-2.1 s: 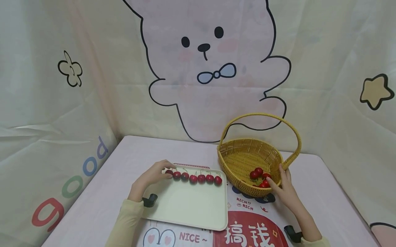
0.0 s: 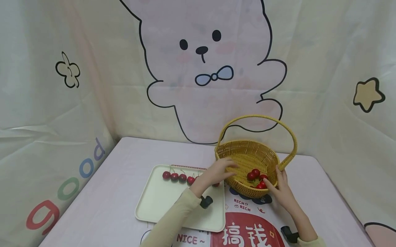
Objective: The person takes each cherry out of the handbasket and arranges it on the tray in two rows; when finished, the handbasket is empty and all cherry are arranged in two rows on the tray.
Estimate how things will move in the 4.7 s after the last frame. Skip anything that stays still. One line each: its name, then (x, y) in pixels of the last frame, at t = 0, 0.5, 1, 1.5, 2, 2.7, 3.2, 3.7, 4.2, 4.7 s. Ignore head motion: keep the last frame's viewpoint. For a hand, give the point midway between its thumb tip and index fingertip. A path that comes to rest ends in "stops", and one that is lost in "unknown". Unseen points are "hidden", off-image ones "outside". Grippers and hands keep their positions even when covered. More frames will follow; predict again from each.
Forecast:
dark red cherry: hidden hidden hidden hidden (244, 179) (246, 170) (242, 166) (232, 170) (221, 179) (216, 190)
left hand: (241, 172) (247, 176) (245, 179) (246, 181) (249, 178) (251, 171) (246, 167) (237, 172) (229, 183) (222, 193)

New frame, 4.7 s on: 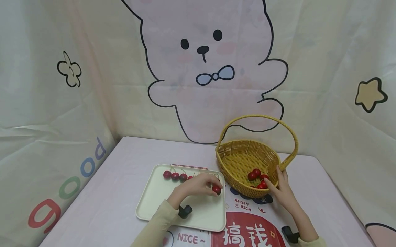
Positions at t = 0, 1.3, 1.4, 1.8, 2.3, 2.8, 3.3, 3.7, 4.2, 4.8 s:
left hand: (223, 193) (221, 201) (221, 200) (225, 192) (235, 181) (245, 176) (252, 175) (257, 176) stops

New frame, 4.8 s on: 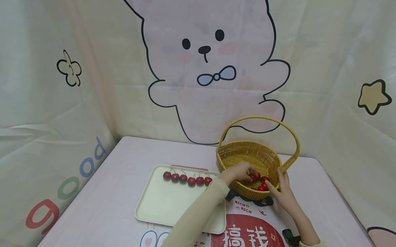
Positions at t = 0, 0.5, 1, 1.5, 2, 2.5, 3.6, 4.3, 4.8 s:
red cherry: (254, 177) (255, 175) (256, 170) (253, 166) (245, 170) (236, 173) (209, 189) (206, 197) (205, 197)
left hand: (259, 180) (260, 176) (262, 172) (260, 169) (252, 172) (242, 175) (214, 192) (210, 201) (210, 200)

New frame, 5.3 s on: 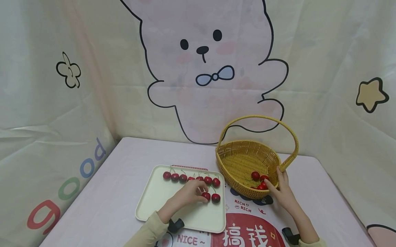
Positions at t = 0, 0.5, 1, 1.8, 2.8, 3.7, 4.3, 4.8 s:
red cherry: (256, 176) (256, 176) (256, 176) (256, 176) (256, 176) (255, 177) (257, 172) (258, 167)
left hand: (210, 198) (210, 198) (215, 191) (248, 181) (262, 172) (262, 180) (263, 174) (264, 168)

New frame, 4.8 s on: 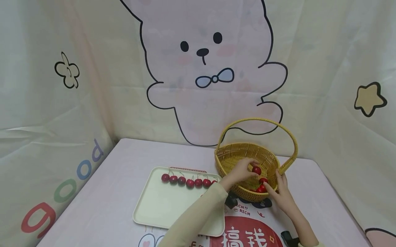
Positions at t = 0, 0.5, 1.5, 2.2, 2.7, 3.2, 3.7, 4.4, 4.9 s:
red cherry: (257, 170) (254, 170) (240, 172) (219, 179) (207, 186) (199, 196) stops
left hand: (263, 171) (261, 171) (244, 171) (224, 179) (211, 188) (203, 198) (202, 199) (202, 199) (205, 196)

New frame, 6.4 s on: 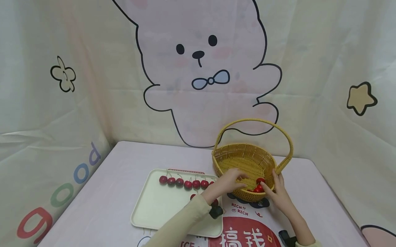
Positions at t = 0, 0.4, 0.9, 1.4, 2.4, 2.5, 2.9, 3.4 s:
red cherry: (251, 191) (251, 191) (252, 190) (251, 186) (246, 177) (244, 177) (237, 178) (226, 181)
left hand: (252, 183) (255, 189) (255, 191) (256, 188) (250, 178) (249, 178) (242, 179) (233, 183)

